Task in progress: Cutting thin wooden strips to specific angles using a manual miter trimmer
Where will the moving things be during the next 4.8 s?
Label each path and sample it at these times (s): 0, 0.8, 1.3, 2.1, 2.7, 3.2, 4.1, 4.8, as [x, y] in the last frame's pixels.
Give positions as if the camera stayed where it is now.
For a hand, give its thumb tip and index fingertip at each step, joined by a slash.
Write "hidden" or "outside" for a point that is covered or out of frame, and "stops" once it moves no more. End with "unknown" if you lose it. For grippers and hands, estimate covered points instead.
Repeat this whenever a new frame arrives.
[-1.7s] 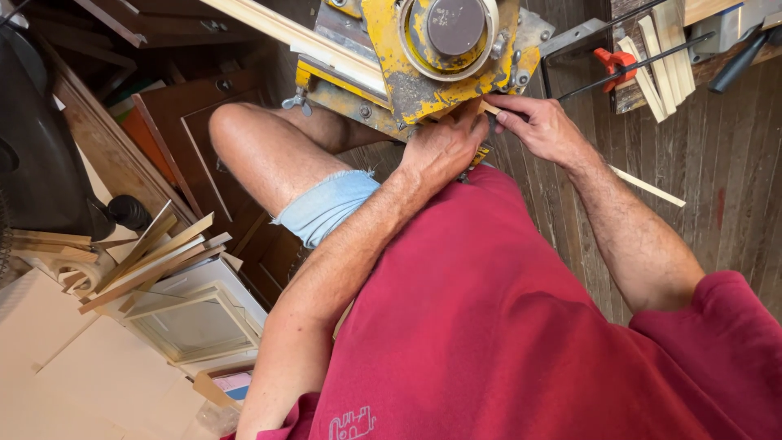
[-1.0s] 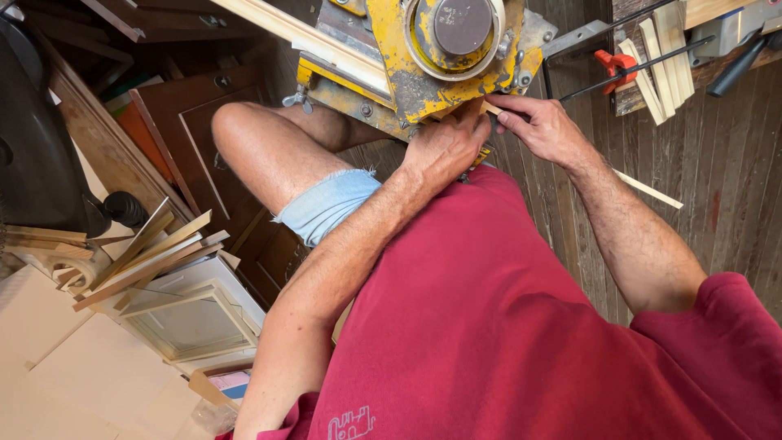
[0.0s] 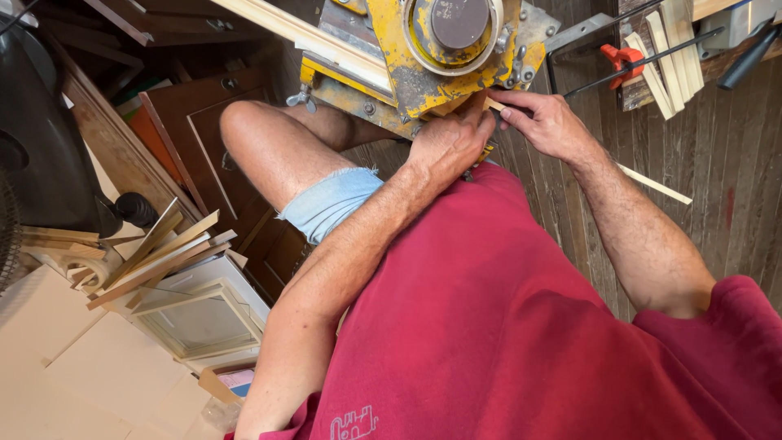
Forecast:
thin pale wooden strip: [623, 169] [622, 168] [624, 171] [625, 170] [627, 178] [546, 201] [399, 147] [384, 87]
left hand: [472, 130]/[487, 109] [473, 136]/[484, 112] [474, 131]/[482, 110] [474, 128]/[479, 113] [474, 135]/[485, 118] [432, 181]/[430, 173] [263, 79]/[270, 75] [347, 64]/[352, 64]
right hand: [504, 113]/[488, 95] [501, 112]/[486, 94] [501, 112]/[485, 94] [502, 110]/[485, 92] [505, 112]/[489, 95] [532, 158]/[516, 136] [431, 170]/[443, 156] [444, 122]/[459, 118]

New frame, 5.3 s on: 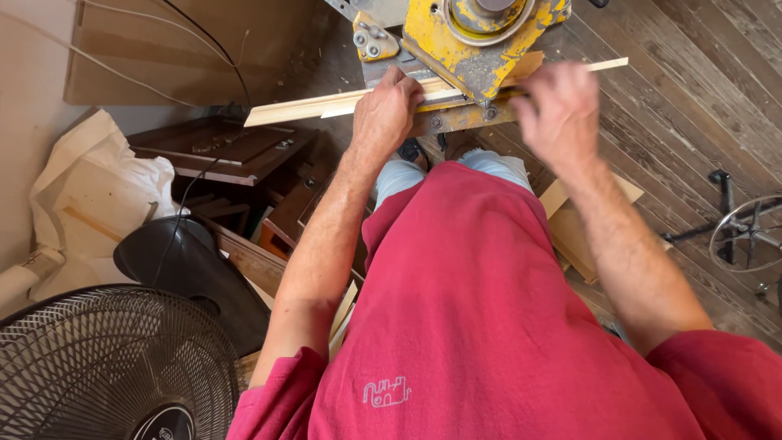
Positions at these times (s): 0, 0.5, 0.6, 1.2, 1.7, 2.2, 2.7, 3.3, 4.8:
small brown wooden block: hidden hidden hidden [422, 137] [522, 86] hidden hidden hidden hidden
left hand: [422, 94]/[414, 95] [445, 106]/[408, 72] [444, 109]/[407, 73] [435, 92]/[415, 77] [382, 104]/[414, 95] [400, 98]/[416, 92] stops
right hand: [507, 102]/[519, 91] [412, 129]/[409, 131] [413, 128]/[408, 131] [435, 128]/[426, 130] [541, 88]/[534, 83] [517, 81]/[520, 73] [520, 79]/[516, 70] [525, 79]/[512, 82] [507, 85]/[508, 76]

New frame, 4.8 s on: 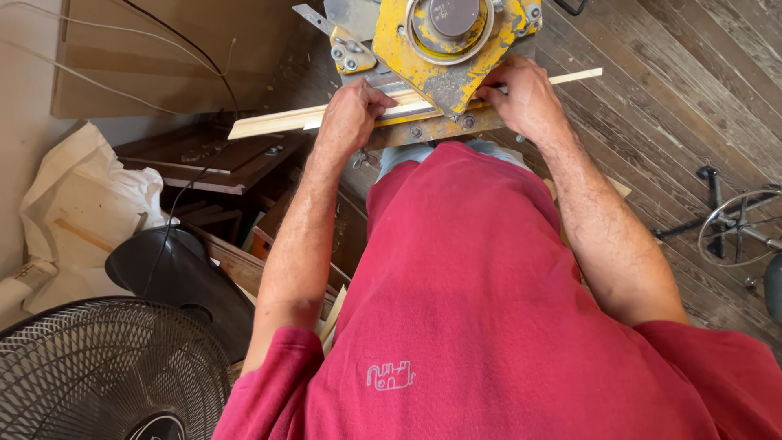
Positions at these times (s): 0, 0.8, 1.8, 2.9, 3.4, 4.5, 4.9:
right hand: [481, 93]/[483, 84] [480, 94]/[484, 86] [468, 111]/[483, 89] [469, 106]/[478, 86] [464, 111]/[480, 86] stops

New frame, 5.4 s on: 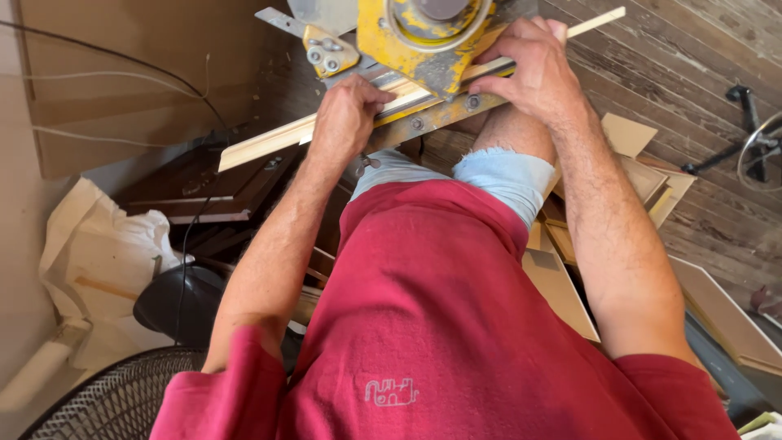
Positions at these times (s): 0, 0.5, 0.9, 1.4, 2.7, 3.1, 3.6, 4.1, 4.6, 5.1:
thin pale wooden strip: [428, 95] [424, 94] [422, 94] [425, 93] [433, 87] [433, 88] [436, 87] [440, 90] [455, 80] [434, 83]
left hand: [378, 102]/[394, 93] [374, 105]/[391, 92] [374, 105]/[391, 91] [377, 104]/[393, 92] [367, 106]/[391, 92] stops

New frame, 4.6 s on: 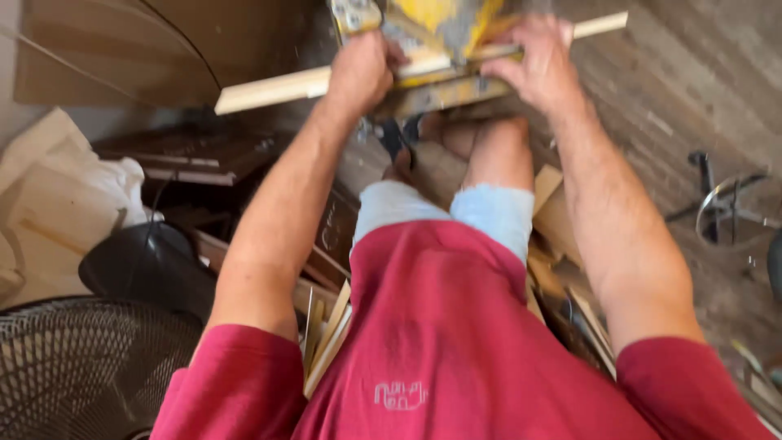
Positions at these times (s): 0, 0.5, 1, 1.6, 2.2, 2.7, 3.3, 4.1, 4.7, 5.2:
thin pale wooden strip: [469, 55] [449, 54] [474, 57] [420, 45] [424, 46] stops
left hand: [376, 67]/[406, 63] [379, 67]/[408, 64] [371, 61]/[394, 59] [364, 55]/[374, 47] [375, 51]/[372, 50] [362, 54]/[372, 50] [365, 52]/[375, 48] [368, 49]/[378, 46] [373, 45]/[382, 43] [376, 44]/[383, 40]
right hand: [480, 68]/[494, 42] [482, 70]/[495, 45] [481, 69]/[494, 46] [484, 72]/[500, 50] [483, 72]/[501, 49] [482, 70]/[500, 49] [483, 70]/[501, 48] [498, 67]/[507, 50] [493, 70]/[509, 49] [489, 71]/[507, 50]

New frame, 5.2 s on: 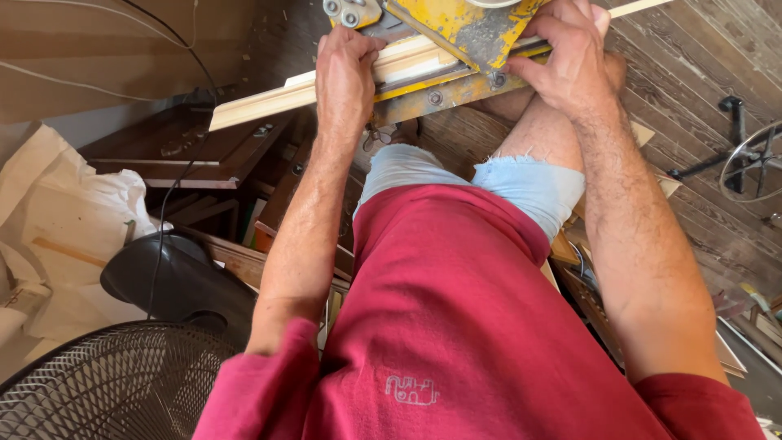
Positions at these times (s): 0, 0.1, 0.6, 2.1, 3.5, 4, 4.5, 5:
thin pale wooden strip: [433, 45] [433, 44] [433, 46] [435, 40] [438, 56] [445, 63] stops
left hand: [374, 45]/[382, 40] [374, 46]/[381, 40] [372, 46]/[382, 41] [363, 46]/[371, 40] [393, 74]/[393, 51] [393, 69]/[392, 66] [394, 57]/[389, 52] [393, 58]/[399, 40]

